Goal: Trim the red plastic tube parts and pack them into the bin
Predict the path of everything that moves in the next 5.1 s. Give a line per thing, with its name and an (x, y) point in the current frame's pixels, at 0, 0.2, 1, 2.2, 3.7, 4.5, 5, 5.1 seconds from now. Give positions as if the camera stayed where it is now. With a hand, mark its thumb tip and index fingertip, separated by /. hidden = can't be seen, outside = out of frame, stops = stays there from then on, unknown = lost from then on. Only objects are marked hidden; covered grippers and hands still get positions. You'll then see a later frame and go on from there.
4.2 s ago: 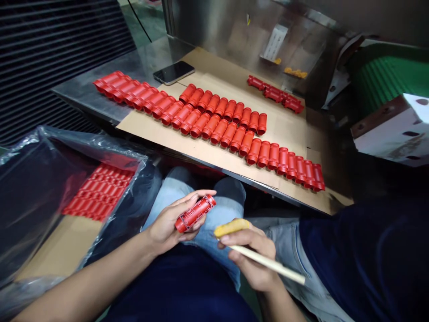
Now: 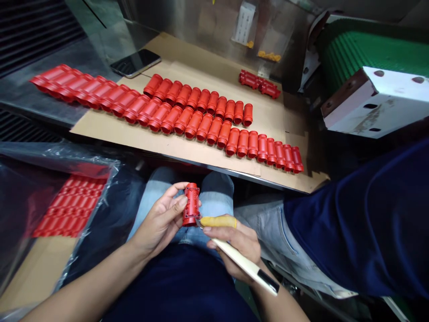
cream utility knife: (241, 260) (241, 260) (231, 267) (241, 264) (247, 225) (233, 256) (230, 258) (228, 261)
red plastic tube part: (191, 204) (191, 204) (192, 213) (188, 204) (193, 205) (192, 208) stops
left hand: (190, 197)/(191, 186) (192, 197)/(192, 186) (196, 197)/(209, 195) (189, 206)/(179, 198) (194, 204)/(186, 196) (195, 215)/(190, 209) stops
right hand: (209, 242)/(204, 232) (209, 241)/(203, 233) (199, 249)/(189, 244) (214, 233)/(209, 224) (216, 218)/(215, 215) (206, 226)/(201, 218) stops

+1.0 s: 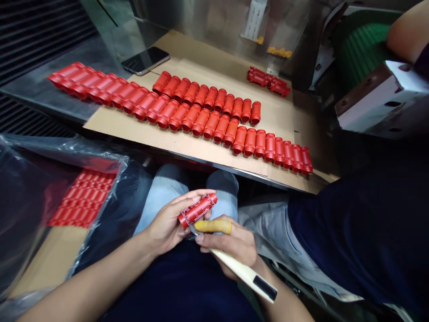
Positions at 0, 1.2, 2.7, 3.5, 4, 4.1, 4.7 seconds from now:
cream utility knife: (236, 267) (246, 264) (253, 225) (238, 255) (235, 257) (233, 260) (239, 259)
red plastic tube part: (198, 210) (193, 202) (198, 202) (197, 205) (196, 205) stops
left hand: (201, 195)/(214, 193) (195, 204)/(185, 195) (199, 202)/(191, 193) (201, 212)/(196, 206) (202, 214)/(197, 208) stops
right hand: (204, 246)/(195, 240) (219, 231)/(214, 222) (221, 216)/(220, 213) (211, 224)/(207, 216) (210, 223)/(205, 215) (211, 224)/(206, 216) (213, 227)/(207, 219)

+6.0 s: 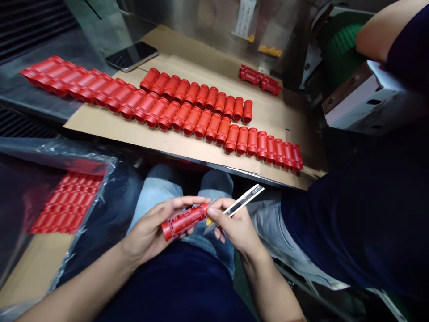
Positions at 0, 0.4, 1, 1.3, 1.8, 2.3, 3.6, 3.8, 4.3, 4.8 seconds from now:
cream utility knife: (237, 205) (237, 261) (227, 260) (228, 260) (229, 269) (245, 255) (233, 258) (233, 260) (230, 266) (245, 232)
red plastic tube part: (186, 221) (183, 199) (188, 211) (189, 210) (189, 210) (188, 205) (179, 202) (177, 202) (182, 202) (185, 201)
left hand: (176, 202)/(201, 201) (183, 194)/(190, 185) (187, 197)/(199, 188) (187, 197)/(200, 189) (190, 198)/(200, 190) (186, 195)/(195, 183) (187, 211)/(175, 190) (186, 211)/(173, 191) (186, 201)/(182, 194) (195, 207)/(181, 189)
right hand: (206, 207)/(207, 215) (206, 233)/(199, 219) (192, 243)/(185, 232) (192, 243)/(187, 232) (192, 240)/(182, 232) (209, 270)/(201, 264) (208, 226)/(202, 217) (208, 227)/(203, 217) (207, 230)/(196, 221) (217, 216)/(213, 212)

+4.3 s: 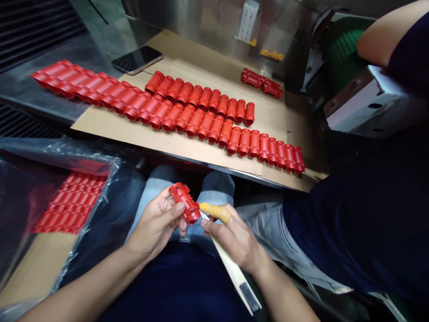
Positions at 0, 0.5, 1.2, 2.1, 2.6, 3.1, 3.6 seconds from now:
cream utility knife: (232, 267) (247, 234) (241, 253) (240, 254) (236, 252) (235, 257) (233, 262)
left hand: (189, 202)/(185, 195) (198, 208)/(184, 190) (191, 211)/(179, 193) (193, 205)/(191, 194) (192, 214)/(176, 196) stops
right hand: (209, 231)/(198, 222) (219, 218)/(216, 214) (212, 228)/(207, 217) (210, 220)/(204, 214) (213, 225)/(207, 214) (210, 225)/(205, 215) (210, 226)/(203, 217)

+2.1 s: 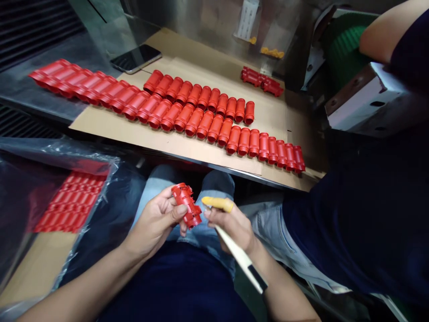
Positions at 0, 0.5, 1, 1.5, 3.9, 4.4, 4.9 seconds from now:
cream utility knife: (239, 254) (235, 252) (234, 258) (232, 262) hidden (265, 210) (246, 227)
red plastic tube part: (187, 205) (180, 205) (178, 207) (178, 206) (257, 114) stops
red plastic tube part: (271, 89) (271, 89) (271, 89) (271, 89) (280, 77) (214, 198) (195, 206)
left hand: (191, 205)/(190, 193) (191, 214)/(175, 196) (191, 216)/(175, 198) (190, 214)/(176, 197) (293, 79)/(287, 77) (205, 201)/(205, 199) (187, 210)/(183, 200)

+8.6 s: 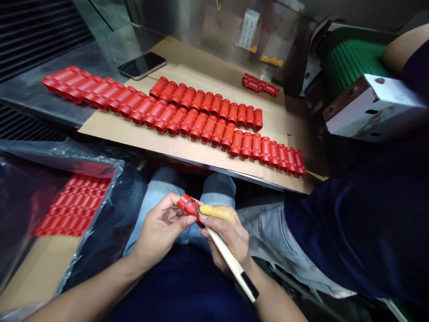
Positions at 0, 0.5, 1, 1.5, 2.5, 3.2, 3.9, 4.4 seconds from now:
cream utility knife: (230, 259) (228, 261) (230, 263) (231, 261) (239, 213) (226, 263) (221, 286) (238, 263)
left hand: (197, 214)/(191, 209) (196, 217)/(191, 213) (196, 219)/(190, 215) (196, 221)/(191, 215) (166, 212)/(197, 198) (189, 200)/(201, 190) (186, 200)/(193, 185) (184, 209)/(182, 188)
right hand: (206, 230)/(201, 219) (205, 228)/(199, 219) (205, 233)/(200, 222) (205, 233)/(200, 222) (205, 214)/(209, 224) (193, 249)/(188, 237) (199, 247)/(187, 239) (209, 235)/(205, 224)

